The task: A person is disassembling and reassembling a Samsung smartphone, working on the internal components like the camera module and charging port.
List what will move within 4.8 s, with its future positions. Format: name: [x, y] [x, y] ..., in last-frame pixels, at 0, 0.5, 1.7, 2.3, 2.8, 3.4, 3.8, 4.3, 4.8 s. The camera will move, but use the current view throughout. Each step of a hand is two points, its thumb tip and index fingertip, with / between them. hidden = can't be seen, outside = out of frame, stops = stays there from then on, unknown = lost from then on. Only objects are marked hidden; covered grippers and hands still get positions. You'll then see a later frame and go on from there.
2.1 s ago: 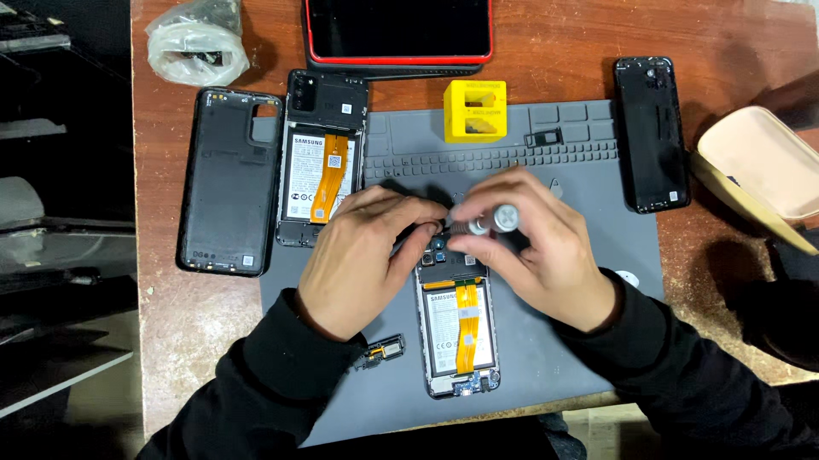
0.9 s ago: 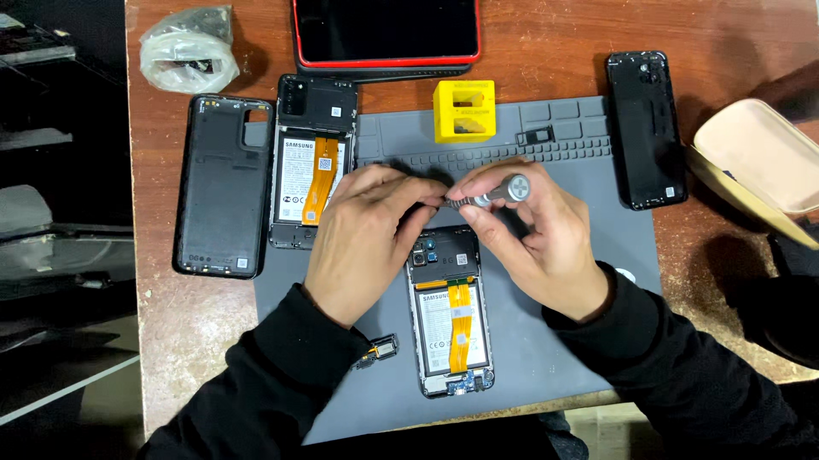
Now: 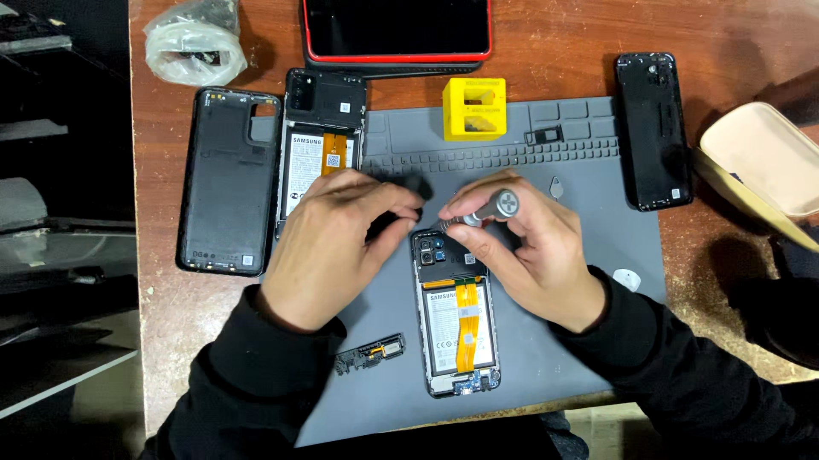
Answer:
silver precision screwdriver: [479, 216] [461, 222] [444, 219] [449, 230] [445, 217] [439, 219] [439, 220] [441, 221] [446, 230]
left hand: [407, 222]/[413, 213] [405, 241]/[411, 221] stops
right hand: [453, 229]/[457, 212] [436, 238]/[441, 219] [429, 239]/[418, 221] [419, 248]/[425, 224] [436, 231]/[424, 213] [426, 239]/[432, 215] [426, 236]/[420, 210] [435, 235]/[419, 217] [418, 246]/[420, 222]

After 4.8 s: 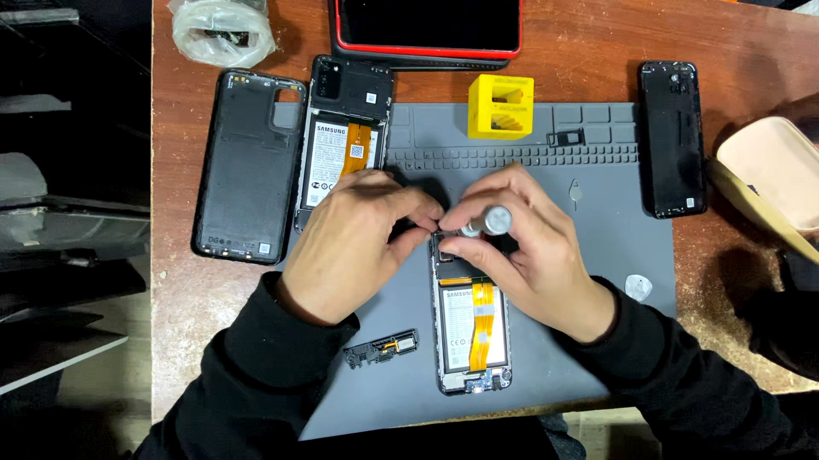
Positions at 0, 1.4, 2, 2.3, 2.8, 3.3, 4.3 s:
silver precision screwdriver: [475, 227] [486, 212] [508, 182] [519, 181] [537, 185] [491, 230] [469, 256]
left hand: [426, 236]/[436, 219] [426, 235]/[436, 220] [444, 216]/[461, 191] [454, 211]/[460, 195] [450, 202]/[457, 189] [422, 245]/[428, 217] [431, 246]/[433, 221]
right hand: [445, 242]/[449, 218] [468, 228]/[461, 198] [491, 196]/[492, 175] [500, 194]/[507, 174] [511, 198]/[519, 180] [470, 246]/[463, 228] [449, 273]/[445, 257]

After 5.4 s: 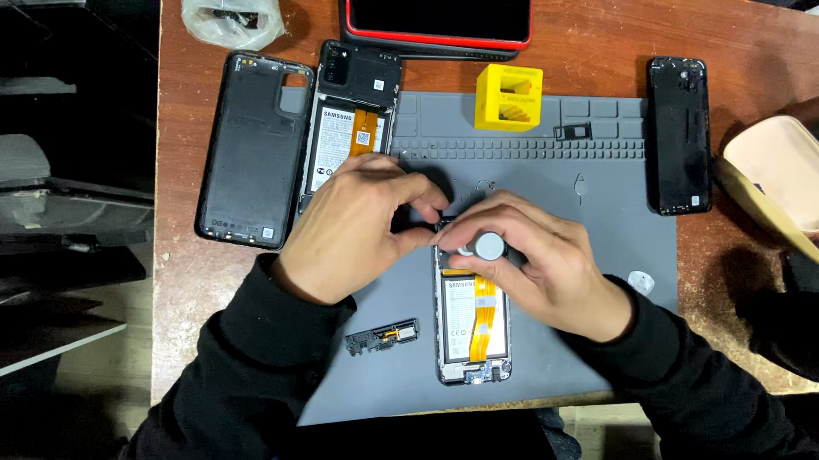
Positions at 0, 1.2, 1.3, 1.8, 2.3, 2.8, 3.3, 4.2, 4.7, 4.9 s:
silver precision screwdriver: [470, 248] [469, 239] [467, 240] [484, 232] [475, 237] [475, 242] [474, 243] [472, 243] [479, 225] [470, 242]
right hand: [454, 264]/[450, 243] [465, 251]/[443, 239] [455, 255]/[440, 235] [461, 247]/[454, 238] [455, 260]/[452, 233] [443, 260]/[452, 230] [444, 267]/[452, 235] [451, 261]/[451, 237] [458, 244]/[454, 214] [460, 260]/[448, 230]

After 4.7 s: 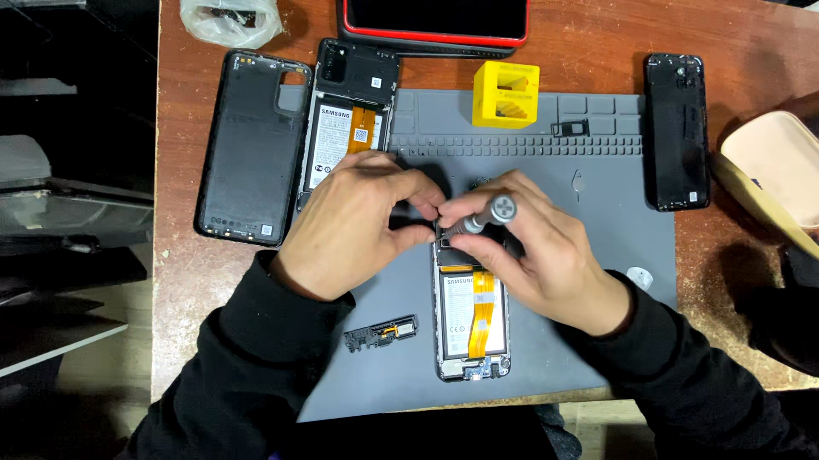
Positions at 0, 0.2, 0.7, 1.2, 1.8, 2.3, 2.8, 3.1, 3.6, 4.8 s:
silver precision screwdriver: [477, 221] [468, 238] [469, 244] [460, 250] [471, 253] [468, 244] [478, 256] [472, 231] [472, 232] [538, 186]
left hand: [432, 235]/[435, 208] [434, 237]/[435, 207] [426, 232]/[434, 206] [433, 232]/[434, 205] [426, 237]/[433, 206] [438, 245]/[436, 228] [434, 244]/[434, 236] [436, 244]/[432, 232] [432, 245]/[433, 228] [453, 191]/[449, 184]
right hand: [456, 240]/[452, 210] [459, 255]/[446, 226] [440, 264]/[449, 234] [439, 264]/[435, 232] [441, 277]/[448, 239] [447, 271]/[448, 235] [451, 271]/[447, 241] [465, 247]/[452, 220] [467, 245]/[454, 225] [524, 201]/[551, 195]

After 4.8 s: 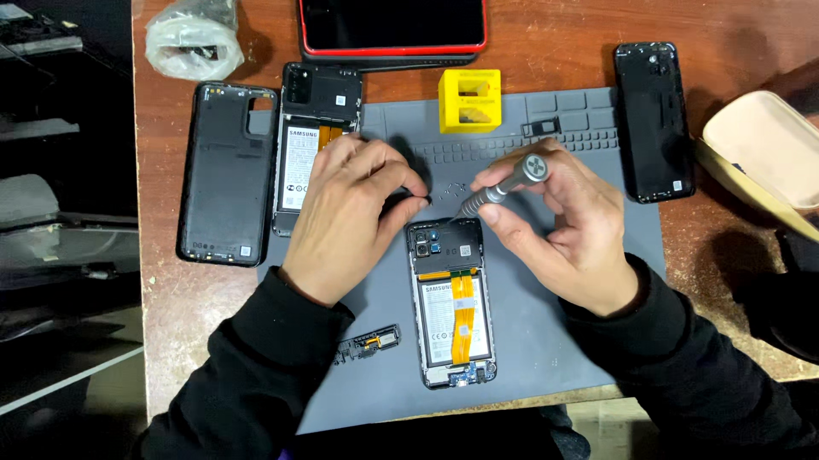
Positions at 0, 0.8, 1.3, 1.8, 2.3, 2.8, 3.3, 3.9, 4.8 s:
silver precision screwdriver: [496, 192] [466, 232] [466, 228] [461, 234] [447, 247] [440, 249] [429, 252] [423, 254] [435, 255]
left hand: [423, 200]/[417, 194] [418, 260]/[412, 246] [411, 260]/[406, 255] [411, 256]/[403, 249] [403, 270]/[393, 248] stops
right hand: [483, 207]/[510, 199] [448, 244]/[454, 219] [451, 240]/[459, 218] [446, 247]/[451, 224] [431, 260]/[442, 238] [426, 262]/[442, 241] [431, 264]/[429, 270] [421, 267]/[403, 255] [416, 272]/[412, 251]

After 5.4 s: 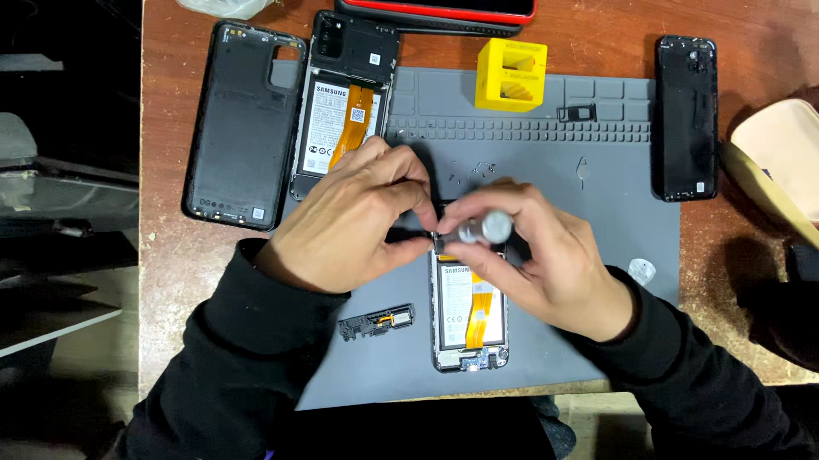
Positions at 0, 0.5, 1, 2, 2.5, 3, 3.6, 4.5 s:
silver precision screwdriver: [472, 231] [475, 227] [471, 227] [508, 227] [517, 214] stops
left hand: [426, 247]/[425, 223] [426, 247]/[428, 223] [426, 242]/[427, 220] [435, 232]/[431, 229] [427, 244]/[423, 232] [429, 232]/[422, 231] [430, 229]/[443, 235] [425, 223]/[421, 239]
right hand: [452, 252]/[462, 212] [472, 239]/[456, 221] [470, 239]/[449, 225] [498, 231]/[482, 222] [512, 222]/[494, 213] [512, 219]/[499, 214] [515, 221]/[496, 217] [512, 224]/[499, 222]

